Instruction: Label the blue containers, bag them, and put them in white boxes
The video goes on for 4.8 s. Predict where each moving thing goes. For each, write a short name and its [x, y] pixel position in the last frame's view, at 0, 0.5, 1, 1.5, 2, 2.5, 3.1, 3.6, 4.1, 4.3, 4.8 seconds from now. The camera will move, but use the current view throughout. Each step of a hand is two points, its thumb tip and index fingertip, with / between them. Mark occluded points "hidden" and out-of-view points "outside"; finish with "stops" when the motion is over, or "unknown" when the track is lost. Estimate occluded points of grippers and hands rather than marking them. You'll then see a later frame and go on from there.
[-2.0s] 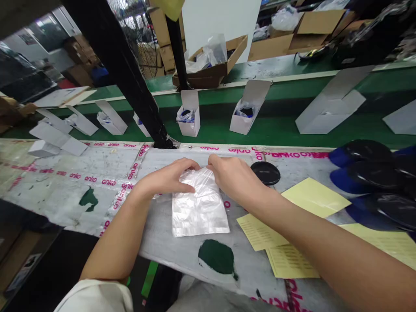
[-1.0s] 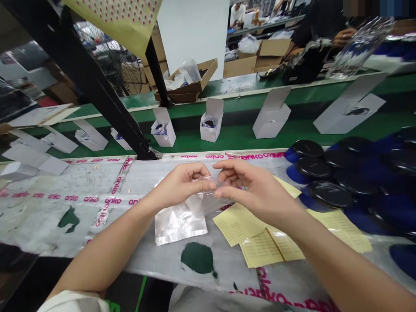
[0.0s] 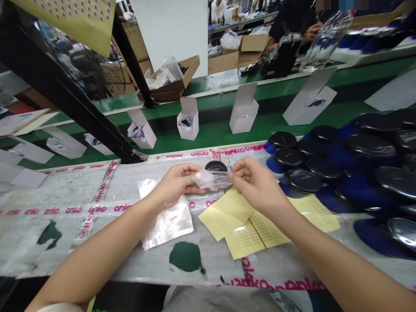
blue container with black lid: [216, 170] [216, 170] [212, 166] [208, 163] [203, 167] [221, 113] [214, 117] stops
clear plastic bag: [212, 179] [214, 162] [213, 161] [208, 163] [203, 166] [218, 112] [214, 117] stops
blue container with black lid: [301, 183] [301, 183] [301, 183] [301, 183] [301, 183] [301, 183] [301, 183] [301, 183] [301, 183] [293, 183] [235, 176]
clear plastic bag: hidden hidden hidden hidden hidden [160, 197] [157, 196] [150, 180] [186, 171] [198, 176] [201, 180]
left hand: [205, 177]/[202, 173] [208, 157]/[203, 159] [211, 179]/[208, 155] [207, 164]/[202, 160] [169, 152]/[169, 152] [159, 184]/[158, 183] [150, 185]/[151, 191] [127, 155]/[127, 156] [183, 172]/[174, 170] [191, 178]/[185, 164] [196, 185]/[191, 168]
right hand: [229, 175]/[233, 174] [228, 166]/[222, 160] [218, 174]/[210, 155] [214, 155]/[209, 156] [204, 174]/[191, 158] [221, 118]/[225, 103] [183, 179]/[178, 173] [179, 234]/[164, 220] [301, 183]/[269, 166] [305, 191]/[271, 174] [243, 180]/[221, 160]

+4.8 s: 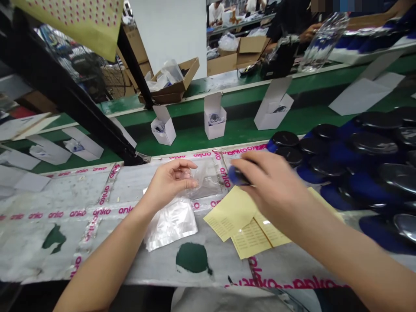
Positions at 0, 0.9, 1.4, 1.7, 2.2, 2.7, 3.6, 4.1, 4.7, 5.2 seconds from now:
blue container with black lid: [240, 175] [217, 174] [217, 174] [217, 174] [217, 162] [213, 162] [252, 108] [252, 113] [247, 114] [247, 114]
clear plastic bag: [207, 180] [225, 215] [227, 188] [217, 172] [217, 160] [213, 162] [252, 108] [252, 113] [247, 114] [247, 114]
blue container with black lid: hidden hidden hidden hidden hidden hidden hidden hidden [376, 140] [291, 180]
yellow label sheet: [233, 211] [233, 211] [233, 211] [233, 211] [233, 211] [233, 211] [233, 211] [248, 198] [239, 191] [229, 181]
left hand: [201, 185]/[196, 169] [211, 218]/[201, 211] [206, 172]/[199, 180] [200, 169]/[201, 172] [216, 161]/[204, 151] [209, 156]/[207, 159] [230, 211]/[233, 196] [238, 217]/[244, 204] [223, 199]/[233, 193] [210, 190]/[220, 185]
right hand: [249, 180]/[226, 160] [229, 197]/[229, 201] [231, 179]/[231, 181] [232, 171]/[225, 168] [223, 161]/[220, 140] [206, 177]/[203, 148] [246, 111]/[250, 106] [239, 126]/[241, 116] [350, 154]/[339, 132] [308, 190]/[274, 169]

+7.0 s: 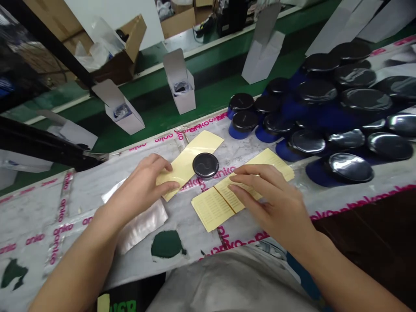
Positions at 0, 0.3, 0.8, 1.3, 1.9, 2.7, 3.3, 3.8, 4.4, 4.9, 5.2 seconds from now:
blue container with black lid: [205, 166] [205, 166] [205, 166] [205, 166] [205, 166] [203, 176] [201, 178] [202, 179] stops
yellow label sheet: [188, 162] [187, 164] [180, 167] [178, 167] [183, 165] [189, 156] stops
left hand: [180, 185]/[174, 179] [169, 190]/[167, 176] [178, 197]/[178, 187] [179, 197]/[177, 188] [178, 194]/[177, 184] [203, 189]/[210, 162] [201, 190]/[202, 166] [203, 190]/[205, 168] stops
right hand: [237, 188]/[230, 186] [188, 202]/[180, 193] [181, 192]/[174, 192] [183, 195]/[174, 196] [188, 194]/[183, 196] [208, 189]/[197, 163] [204, 183]/[203, 186] [205, 186]/[205, 191] [206, 183]/[203, 190] [205, 183]/[204, 191] [206, 179]/[216, 183]

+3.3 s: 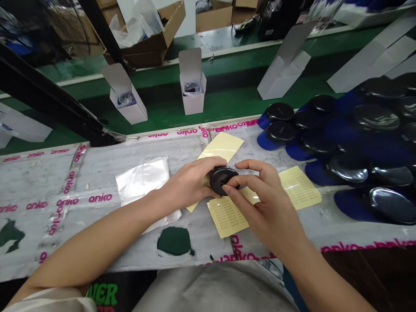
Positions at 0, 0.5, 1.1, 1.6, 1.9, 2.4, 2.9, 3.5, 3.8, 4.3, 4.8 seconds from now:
blue container with black lid: [224, 179] [225, 181] [224, 181] [225, 183] [226, 182] [222, 174] [224, 168] stops
clear plastic bag: hidden hidden hidden hidden hidden [145, 199] [143, 192] [113, 186] [180, 182] [226, 196] [229, 189]
left hand: [222, 192]/[230, 168] [224, 193]/[234, 170] [222, 192]/[234, 168] [221, 190]/[236, 169] [223, 191]/[235, 170] [156, 170]/[155, 163] [142, 177]/[135, 180] [117, 160]/[109, 151] [182, 172]/[171, 165] [200, 174]/[200, 177] [219, 167]/[207, 173]
right hand: [231, 185]/[229, 188] [233, 189]/[231, 194] [234, 186]/[230, 193] [234, 186]/[232, 194] [234, 182]/[247, 188] [208, 182]/[206, 163] [174, 215]/[159, 207] [180, 191]/[163, 176] [190, 163]/[178, 149] [229, 190]/[234, 197] [244, 172]/[242, 165]

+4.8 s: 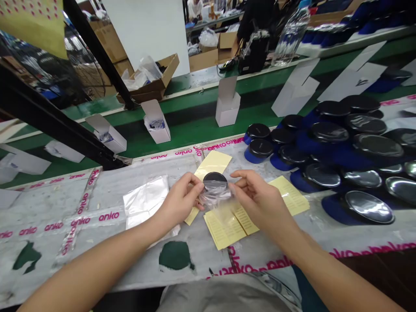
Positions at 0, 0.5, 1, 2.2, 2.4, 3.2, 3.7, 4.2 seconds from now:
blue container with black lid: [215, 184] [215, 184] [212, 179] [208, 132] [209, 92] [187, 116] stops
clear plastic bag: [217, 199] [220, 182] [212, 179] [205, 132] [209, 92] [187, 116] stops
yellow label sheet: [209, 173] [209, 173] [209, 173] [209, 173] [199, 185] [206, 173] [212, 170] [211, 172]
left hand: [209, 181]/[201, 187] [205, 165]/[200, 169] [197, 181]/[201, 179] [187, 166]/[188, 163] [193, 181]/[193, 177] [198, 192]/[196, 185] [203, 194]/[202, 190] [204, 195]/[203, 189]
right hand: [231, 184]/[230, 179] [227, 167]/[218, 168] [230, 175]/[221, 171] [205, 144]/[202, 133] [211, 103]/[210, 85] [197, 191]/[197, 191] [204, 192]/[202, 189] [212, 192]/[205, 198]

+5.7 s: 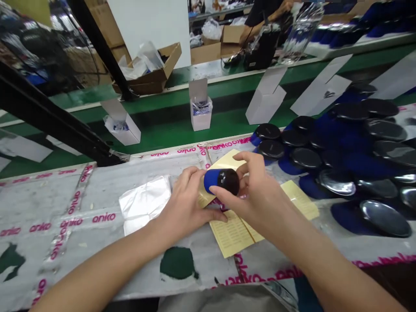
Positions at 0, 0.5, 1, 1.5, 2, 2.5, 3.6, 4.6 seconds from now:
blue container with black lid: [222, 181] [210, 188] [211, 193] [211, 194] [212, 195] [213, 196] [229, 179] [229, 179]
yellow label sheet: [221, 168] [221, 168] [221, 168] [221, 168] [221, 168] [221, 168] [213, 180] [218, 179]
left hand: [224, 213]/[212, 173] [211, 201]/[211, 176] [210, 202]/[213, 180] [210, 202]/[213, 181] [210, 201]/[213, 181] [212, 204]/[213, 183] [207, 201]/[204, 179] [209, 205]/[209, 200]
right hand: [214, 190]/[229, 162] [216, 200]/[221, 183] [217, 197]/[217, 202] [217, 196]/[216, 201] [218, 198]/[218, 202] [221, 193]/[228, 194] [215, 199]/[206, 195] [216, 204]/[212, 209]

